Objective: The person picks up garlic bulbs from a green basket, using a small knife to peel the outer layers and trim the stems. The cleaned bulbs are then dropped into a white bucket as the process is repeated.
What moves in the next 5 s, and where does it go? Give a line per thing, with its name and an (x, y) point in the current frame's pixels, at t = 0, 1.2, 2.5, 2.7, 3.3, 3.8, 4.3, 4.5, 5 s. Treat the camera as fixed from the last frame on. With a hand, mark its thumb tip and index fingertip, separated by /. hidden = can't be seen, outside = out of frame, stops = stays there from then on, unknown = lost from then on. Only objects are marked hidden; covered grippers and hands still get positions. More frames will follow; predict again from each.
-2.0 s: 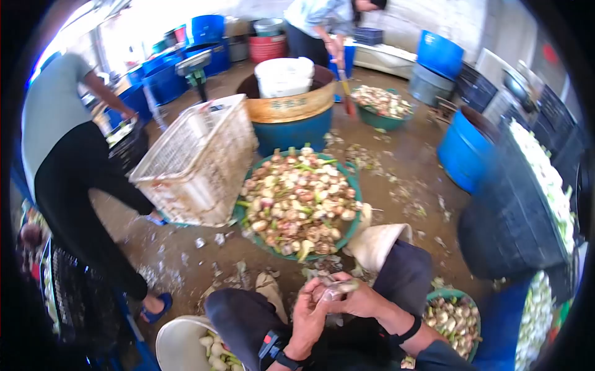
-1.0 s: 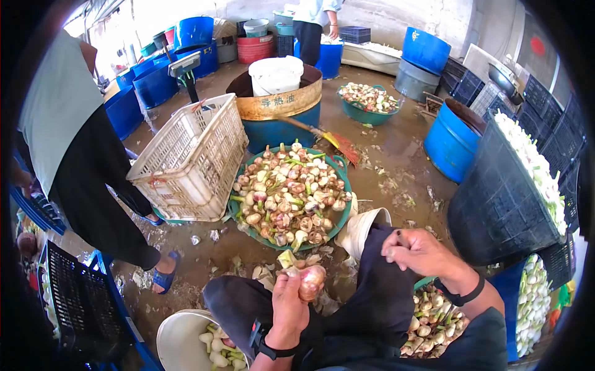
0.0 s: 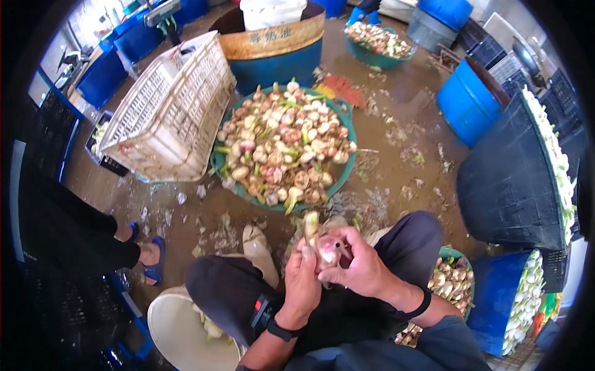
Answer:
small metal knife: (342, 249) (354, 246) (342, 244) (341, 245) (348, 235) (390, 209) (381, 220) (377, 215) (369, 214)
large purple-streaked garlic bulb: (327, 249) (329, 272) (328, 257) (326, 258) (336, 271) (355, 237) (351, 255) (350, 253) (347, 248)
left hand: (307, 245)/(321, 236) (310, 252)/(330, 253) (304, 255)/(306, 256) (301, 257)/(304, 257) (303, 257)/(309, 259) (340, 275)/(335, 264) (341, 272)/(331, 264) (345, 277)/(337, 274) (327, 264)/(321, 254)
right hand: (322, 278)/(331, 236) (341, 248)/(342, 252) (319, 273)/(334, 243) (316, 269)/(332, 247) (332, 262)/(332, 254) (370, 227)/(369, 220) (368, 243)/(364, 235) (362, 231)/(362, 228) (348, 231)/(353, 225)

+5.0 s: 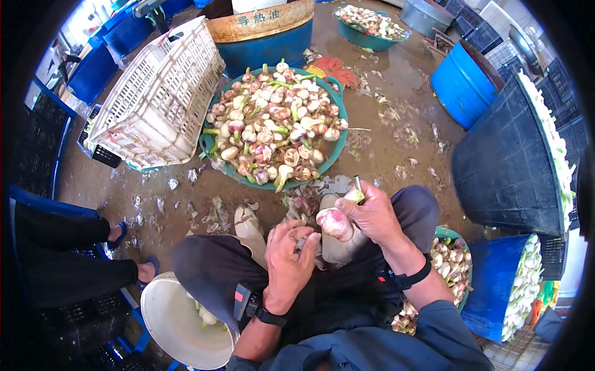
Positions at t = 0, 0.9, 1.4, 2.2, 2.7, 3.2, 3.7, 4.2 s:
small metal knife: (358, 185) (353, 220) (358, 222) (346, 210) (362, 217) (352, 191) (368, 216) (376, 199)
large purple-streaked garlic bulb: (336, 221) (313, 242) (316, 243) (311, 248) (320, 235) (324, 241) (340, 231) (349, 219)
left hand: (315, 238)/(309, 228) (332, 249)/(313, 228) (320, 242)/(309, 229) (282, 238)/(314, 226) (303, 235)/(314, 216) (338, 253)/(320, 226) (322, 239)/(300, 209) (355, 268)/(351, 265)
right hand: (337, 202)/(343, 196) (343, 216)/(341, 223) (350, 217)/(351, 222) (324, 222)/(322, 228) (339, 225)/(336, 229) (344, 202)/(344, 182) (347, 232)/(344, 220) (359, 205)/(358, 202)

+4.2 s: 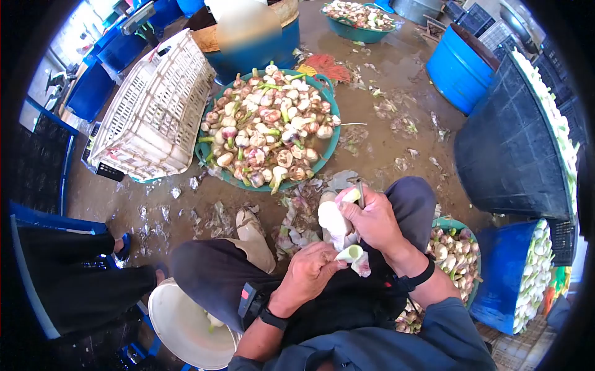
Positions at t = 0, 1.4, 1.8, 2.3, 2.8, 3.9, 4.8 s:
small metal knife: (361, 195) (352, 186) (356, 160) (327, 187) hidden (329, 127) (328, 127)
large purple-streaked garlic bulb: (334, 217) (324, 217) (319, 189) (307, 221) (173, 305) hidden hidden
left hand: (343, 267)/(339, 263) (321, 257)/(325, 255) (326, 248)/(320, 242) (314, 251)/(303, 251) (277, 304)/(285, 305) (317, 261)/(313, 256) (318, 264)/(312, 259)
right hand: (343, 202)/(342, 200) (324, 196)/(324, 197) (329, 163)/(333, 169) (310, 201)/(313, 199) (178, 271)/(177, 268) (317, 135)/(318, 140) (325, 141)/(332, 140)

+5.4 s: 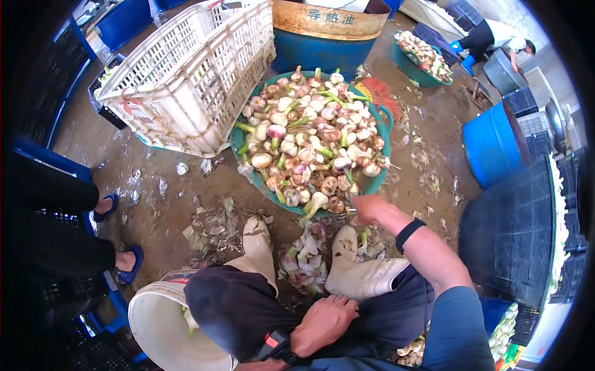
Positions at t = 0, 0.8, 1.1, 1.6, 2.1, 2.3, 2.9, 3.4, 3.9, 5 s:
small metal knife: (352, 202) (393, 198) (396, 213) (401, 242) (405, 277) (385, 283) (373, 296) (371, 296) (398, 311) hidden
small brownish garlic bulb: (337, 204) (369, 216) (354, 281) (351, 292) (329, 283) (330, 287) (322, 287) (324, 290) (330, 292) (325, 274)
left hand: (355, 315)/(351, 308) (351, 294)/(344, 286) (354, 295)/(347, 267) (365, 309)/(367, 306) (317, 276)/(332, 275) (319, 278)/(335, 278) (319, 281)/(331, 286) (339, 295)/(327, 288) (352, 294)/(373, 290) (349, 295)/(352, 280)
right hand: (359, 221)/(360, 206) (389, 211)/(393, 214) (380, 283)/(380, 277) (367, 297)/(368, 292) (412, 260)/(396, 273) (377, 283)/(376, 283) (367, 297)/(366, 296) (364, 307)/(367, 299) (390, 321)/(390, 316) (375, 297)/(370, 298)

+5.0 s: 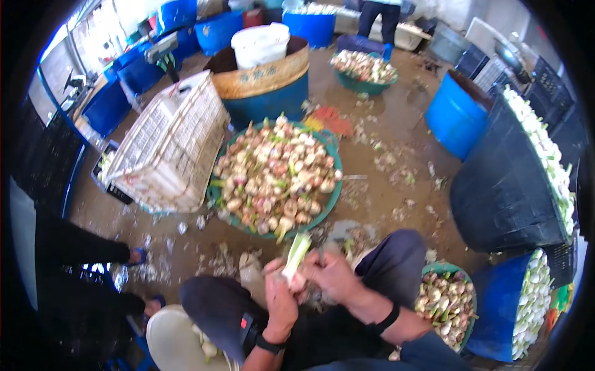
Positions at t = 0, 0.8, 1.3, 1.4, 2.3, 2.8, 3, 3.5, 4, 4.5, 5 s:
small metal knife: hidden (323, 265) hidden hidden hidden (320, 150) (293, 161) (278, 166) (284, 161) (432, 104) (486, 145)
small brownish garlic bulb: (294, 277) (296, 273) (305, 265) (311, 260) (192, 349) (192, 349) hidden hidden hidden hidden hidden
reddish garlic bulb with loose skin: hidden hidden hidden hidden hidden hidden hidden hidden (282, 160) (420, 111) (478, 129)
left hand: (280, 272)/(288, 264) (296, 279)/(293, 273) (286, 262)/(285, 262) (307, 275)/(302, 275) (328, 308)/(321, 298) (302, 289)/(297, 281) (295, 284)/(291, 278) (288, 276)/(287, 267) (284, 272)/(283, 263) (129, 257)/(134, 243) (112, 253)/(125, 237)
right hand: (300, 270)/(300, 273) (308, 283)/(303, 270) (304, 290)/(318, 280) (318, 279)/(334, 268) (201, 298)/(213, 288) (310, 158)/(317, 163) (290, 169)/(297, 172) (277, 176)/(277, 160) (283, 168)/(289, 157) (415, 110)/(417, 109) (478, 115)/(468, 119)

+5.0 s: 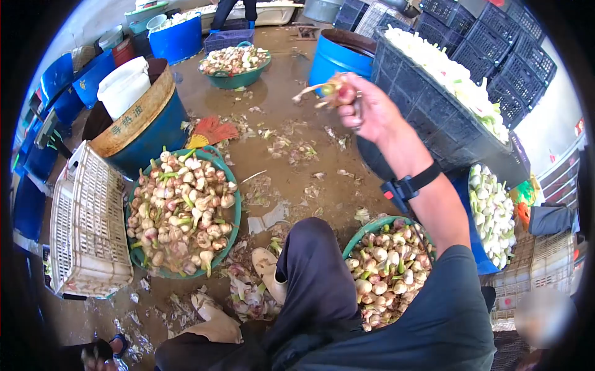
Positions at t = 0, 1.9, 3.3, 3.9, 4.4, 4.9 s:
small metal knife: (358, 107) hidden (246, 285) (240, 285) (229, 297) (238, 287)
reddish garlic bulb with loose skin: (342, 93) hidden (224, 311) (231, 314) (223, 315) (218, 304)

